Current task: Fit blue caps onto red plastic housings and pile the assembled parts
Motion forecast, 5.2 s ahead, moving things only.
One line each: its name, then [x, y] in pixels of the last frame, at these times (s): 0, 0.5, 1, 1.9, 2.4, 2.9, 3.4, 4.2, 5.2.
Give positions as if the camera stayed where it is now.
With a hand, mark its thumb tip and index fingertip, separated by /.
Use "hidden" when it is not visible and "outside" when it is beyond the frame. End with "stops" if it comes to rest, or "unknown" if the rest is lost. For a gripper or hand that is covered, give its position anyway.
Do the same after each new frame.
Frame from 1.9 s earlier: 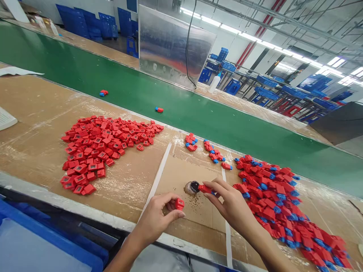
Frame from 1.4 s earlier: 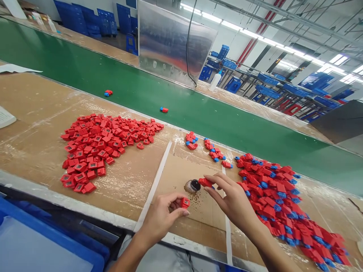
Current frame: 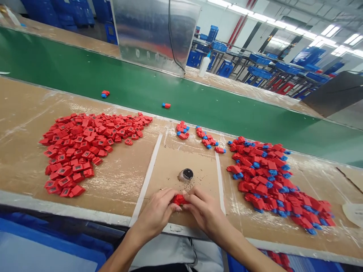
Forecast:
red part with blue cap: [183, 199] [302, 179] hidden hidden hidden hidden hidden hidden hidden
red square housing: hidden hidden [126, 137] [134, 156] [153, 168] [175, 188] [176, 189] [174, 192] [172, 194]
red part with blue cap: [166, 106] [166, 106] [166, 106] [187, 112] [213, 165] [199, 174] [198, 175] [187, 181] [179, 193]
left hand: [176, 201]/[182, 204] [137, 145]/[133, 138] [127, 138]/[123, 141] [133, 157]/[138, 149] [155, 170]/[157, 164] [179, 196]/[182, 187] [180, 197]/[180, 188] [179, 199]/[179, 190] [175, 198]/[182, 192]
right hand: [187, 201]/[180, 203] [297, 182]/[294, 179] [271, 143]/[264, 142] [184, 109]/[186, 108] [213, 164]/[208, 157] [202, 177]/[196, 171] [199, 179]/[193, 173] [188, 187]/[182, 179] [181, 195]/[174, 195]

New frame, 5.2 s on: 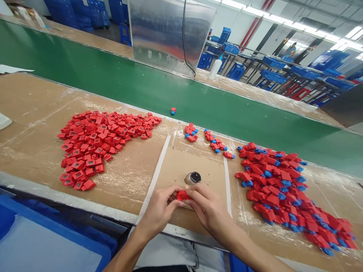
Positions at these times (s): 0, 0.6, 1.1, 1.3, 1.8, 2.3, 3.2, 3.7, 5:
red square housing: [179, 196] [241, 185] hidden hidden hidden hidden hidden hidden hidden
red part with blue cap: [185, 195] [253, 188] hidden hidden hidden hidden hidden hidden hidden
red square housing: hidden hidden [152, 129] [147, 136] [145, 165] [170, 171] [179, 183] [185, 190] [181, 197]
red part with blue cap: [173, 111] [173, 111] [173, 111] [173, 111] [189, 115] [219, 147] [205, 177] [205, 175] [188, 197]
left hand: [183, 200]/[189, 194] [169, 156]/[165, 147] [154, 131]/[153, 132] [150, 137]/[148, 136] [148, 167]/[148, 163] [172, 171]/[172, 169] [181, 184]/[182, 185] [189, 196]/[188, 191] [184, 199]/[189, 198]
right hand: [189, 197]/[182, 197] [256, 193]/[250, 182] [341, 184]/[334, 184] [263, 131]/[258, 127] [185, 114]/[187, 111] [220, 149]/[213, 143] [207, 181]/[201, 175] [207, 178]/[200, 172] [192, 199]/[184, 197]

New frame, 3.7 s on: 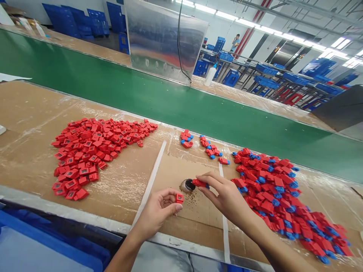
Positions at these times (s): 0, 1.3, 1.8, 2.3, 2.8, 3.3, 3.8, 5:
red square housing: [179, 199] [176, 206] [269, 192] hidden hidden hidden hidden hidden
red part with blue cap: [200, 183] [182, 205] [281, 194] hidden hidden hidden hidden hidden
red square housing: hidden hidden hidden hidden [132, 150] [152, 178] [183, 200] [180, 205]
red part with blue cap: hidden hidden hidden hidden [208, 150] [208, 156] [204, 185] [196, 189]
left hand: [183, 205]/[182, 199] [178, 208]/[184, 207] unknown
right hand: [201, 186]/[194, 180] [187, 208]/[178, 206] [291, 204]/[283, 197] [317, 190]/[310, 188] [207, 149]/[207, 148] [207, 158]/[206, 157] [205, 188]/[200, 181] [198, 193]/[193, 185]

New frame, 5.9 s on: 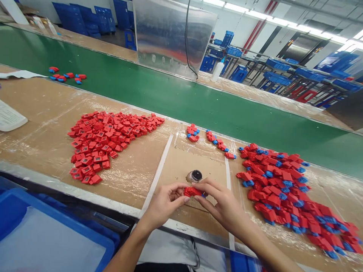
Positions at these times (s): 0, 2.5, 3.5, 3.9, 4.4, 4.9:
red square housing: hidden [84, 179] [172, 180] [169, 184] [176, 187] [187, 189]
red part with blue cap: [230, 156] [229, 156] [216, 179] [210, 176] [206, 176] [206, 175]
left hand: [191, 199]/[193, 189] [92, 180]/[86, 176] [176, 181]/[176, 185] [168, 187]/[174, 182] [177, 191]/[179, 189] [190, 194]/[190, 187]
right hand: [198, 197]/[191, 189] [230, 152]/[231, 153] [221, 180]/[215, 174] [214, 179]/[209, 173] [209, 180]/[203, 173] [208, 178]/[203, 172]

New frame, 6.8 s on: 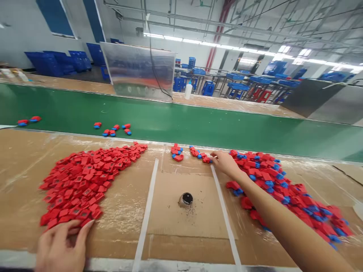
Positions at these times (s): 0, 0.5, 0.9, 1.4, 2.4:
red square housing: [85, 223] [85, 231] [158, 219] [179, 223] [181, 231]
red part with blue cap: [208, 159] [207, 167] [202, 204] [197, 205] [185, 235]
left hand: [90, 223]/[83, 222] [92, 232]/[88, 228] [158, 220]/[157, 209] [184, 229]/[181, 217] [183, 235]/[186, 228]
right hand: [213, 157]/[212, 158] [207, 168]/[208, 164] [203, 202]/[198, 196] [199, 204]/[194, 199] [190, 231]/[183, 230]

